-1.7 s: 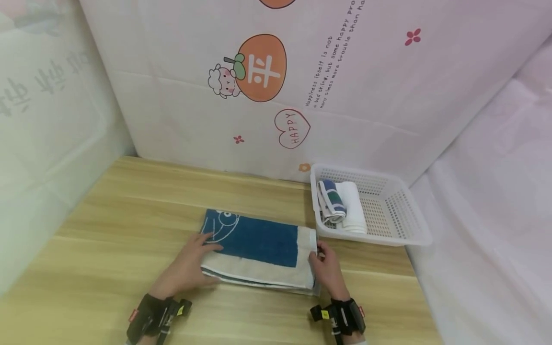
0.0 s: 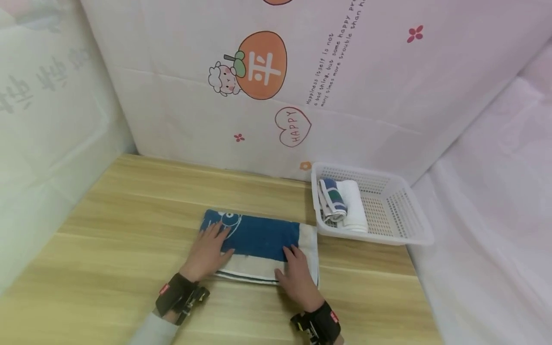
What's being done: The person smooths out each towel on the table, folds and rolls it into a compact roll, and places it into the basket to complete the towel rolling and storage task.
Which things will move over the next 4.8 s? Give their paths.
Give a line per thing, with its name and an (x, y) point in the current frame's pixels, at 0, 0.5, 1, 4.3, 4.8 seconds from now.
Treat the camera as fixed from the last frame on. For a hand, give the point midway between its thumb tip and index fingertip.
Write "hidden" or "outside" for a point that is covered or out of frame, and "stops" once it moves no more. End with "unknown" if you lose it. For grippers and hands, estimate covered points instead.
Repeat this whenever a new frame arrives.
left hand: (236, 240) (220, 242) (237, 267) unknown
right hand: (286, 259) (284, 238) (279, 252) (272, 275) (267, 266)

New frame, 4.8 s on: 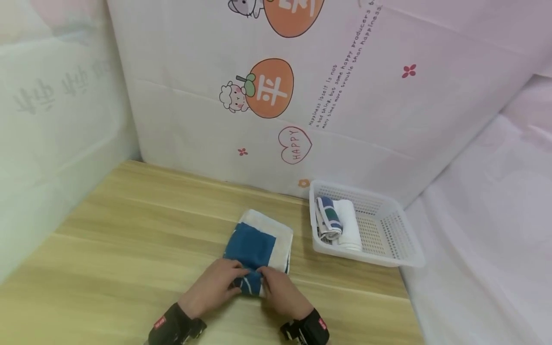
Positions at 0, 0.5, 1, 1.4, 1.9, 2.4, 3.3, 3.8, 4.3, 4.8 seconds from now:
blue and white towel: (258, 252) (261, 258) (258, 258) (257, 264) (257, 265) (257, 278) (252, 278) (251, 272) (278, 262) (373, 230)
left hand: (251, 282) (259, 276) (255, 278) (258, 274) (258, 279) (260, 270) (262, 272) (255, 270) (281, 257) (327, 234)
right hand: (264, 277) (270, 289) (267, 275) (269, 281) (266, 280) (269, 285) (265, 277) (264, 270) (291, 269) (382, 240)

